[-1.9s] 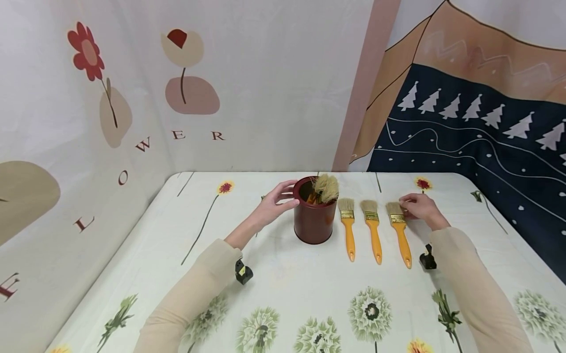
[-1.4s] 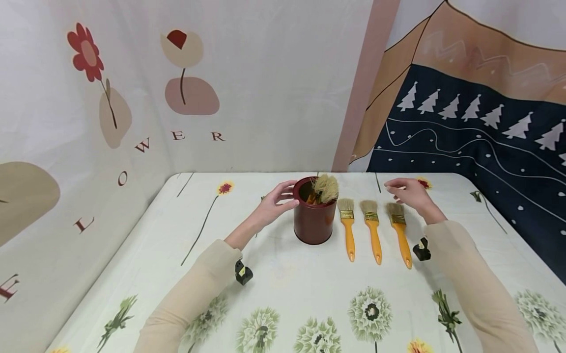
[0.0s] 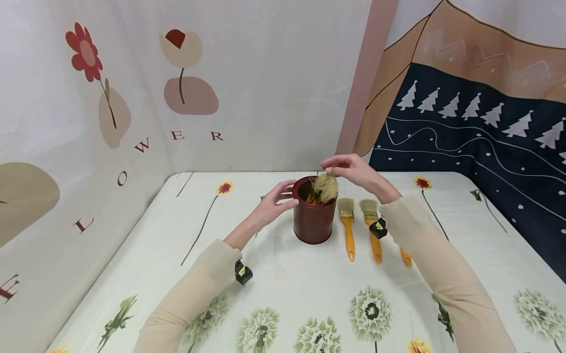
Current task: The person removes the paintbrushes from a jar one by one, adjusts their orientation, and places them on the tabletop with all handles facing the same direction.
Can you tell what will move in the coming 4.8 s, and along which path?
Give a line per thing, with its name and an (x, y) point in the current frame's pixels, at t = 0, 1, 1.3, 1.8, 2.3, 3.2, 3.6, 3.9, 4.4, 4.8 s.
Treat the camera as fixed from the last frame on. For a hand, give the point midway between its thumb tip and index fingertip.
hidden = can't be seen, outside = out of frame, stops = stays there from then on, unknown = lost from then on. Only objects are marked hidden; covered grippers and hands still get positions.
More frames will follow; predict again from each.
orange-handled paintbrush: (317, 192) (316, 192) (316, 191) (318, 181) (325, 173) (354, 147) (367, 152) (375, 156) (392, 167) (407, 179)
right hand: (318, 167) (317, 176) (319, 172) (326, 158) (338, 145) (380, 121) (389, 124) (394, 130) (408, 137) (420, 145)

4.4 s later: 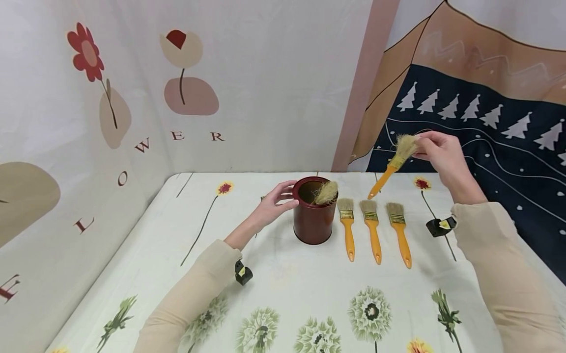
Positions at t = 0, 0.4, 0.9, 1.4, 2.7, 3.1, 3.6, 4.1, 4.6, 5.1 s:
orange-handled paintbrush: (392, 168) (403, 178) (422, 204) (431, 220) (420, 232) (420, 234) (423, 225) (420, 218) stops
right hand: (408, 138) (419, 146) (425, 167) (423, 184) (411, 207) (408, 211) (416, 203) (405, 188) (371, 182) (344, 182)

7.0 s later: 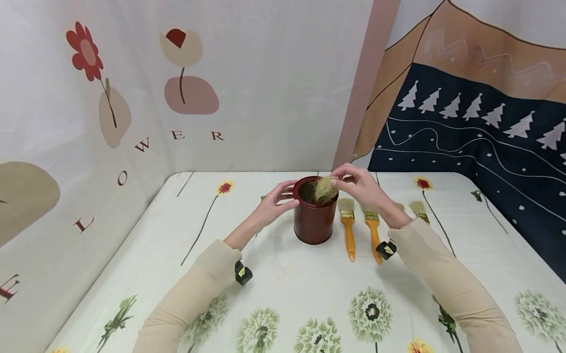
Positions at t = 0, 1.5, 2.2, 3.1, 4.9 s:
orange-handled paintbrush: (322, 193) (359, 162) (388, 170) (406, 190) (454, 226)
right hand: (325, 181) (392, 132) (410, 140) (417, 155) (444, 193)

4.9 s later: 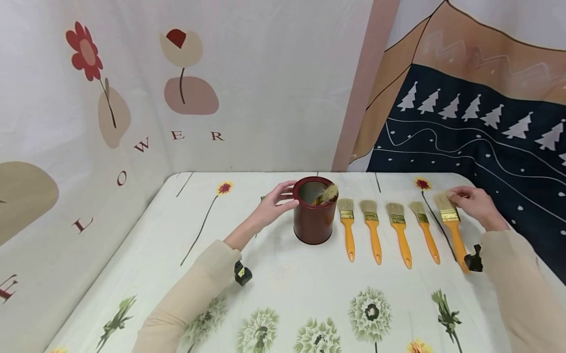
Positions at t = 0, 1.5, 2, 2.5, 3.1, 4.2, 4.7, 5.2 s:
right hand: (444, 193) (439, 197) (412, 188) (387, 191) (365, 194) (335, 190) (328, 189) (328, 190)

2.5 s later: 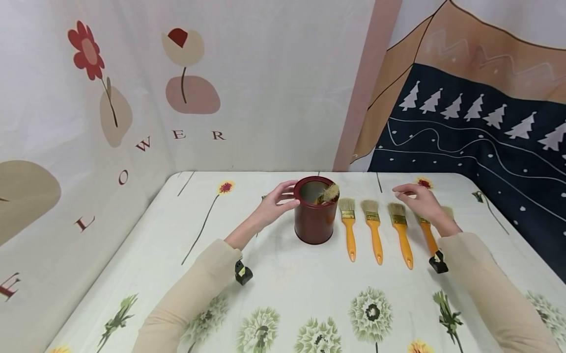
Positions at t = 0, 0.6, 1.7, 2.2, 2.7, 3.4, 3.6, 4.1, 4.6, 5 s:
orange-handled paintbrush: (326, 196) (326, 196) (326, 196) (326, 196) (326, 196) (330, 194) (330, 193) (333, 187) (336, 180) (349, 173)
right hand: (388, 191) (366, 194) (336, 190) (329, 189) (329, 190) (338, 178) (341, 175) (346, 168) (357, 158) (374, 150)

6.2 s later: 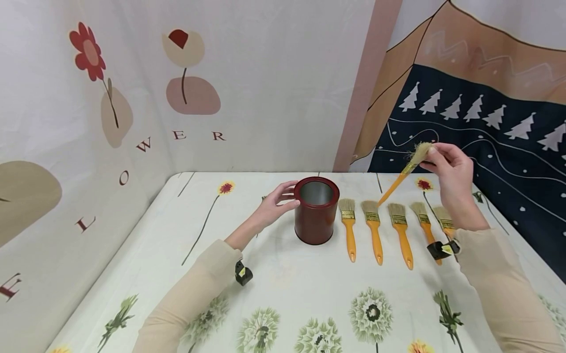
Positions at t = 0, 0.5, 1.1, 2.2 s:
orange-handled paintbrush: (405, 174) (421, 188) (446, 200) hidden
right hand: (423, 146) (433, 153) (447, 164) unknown

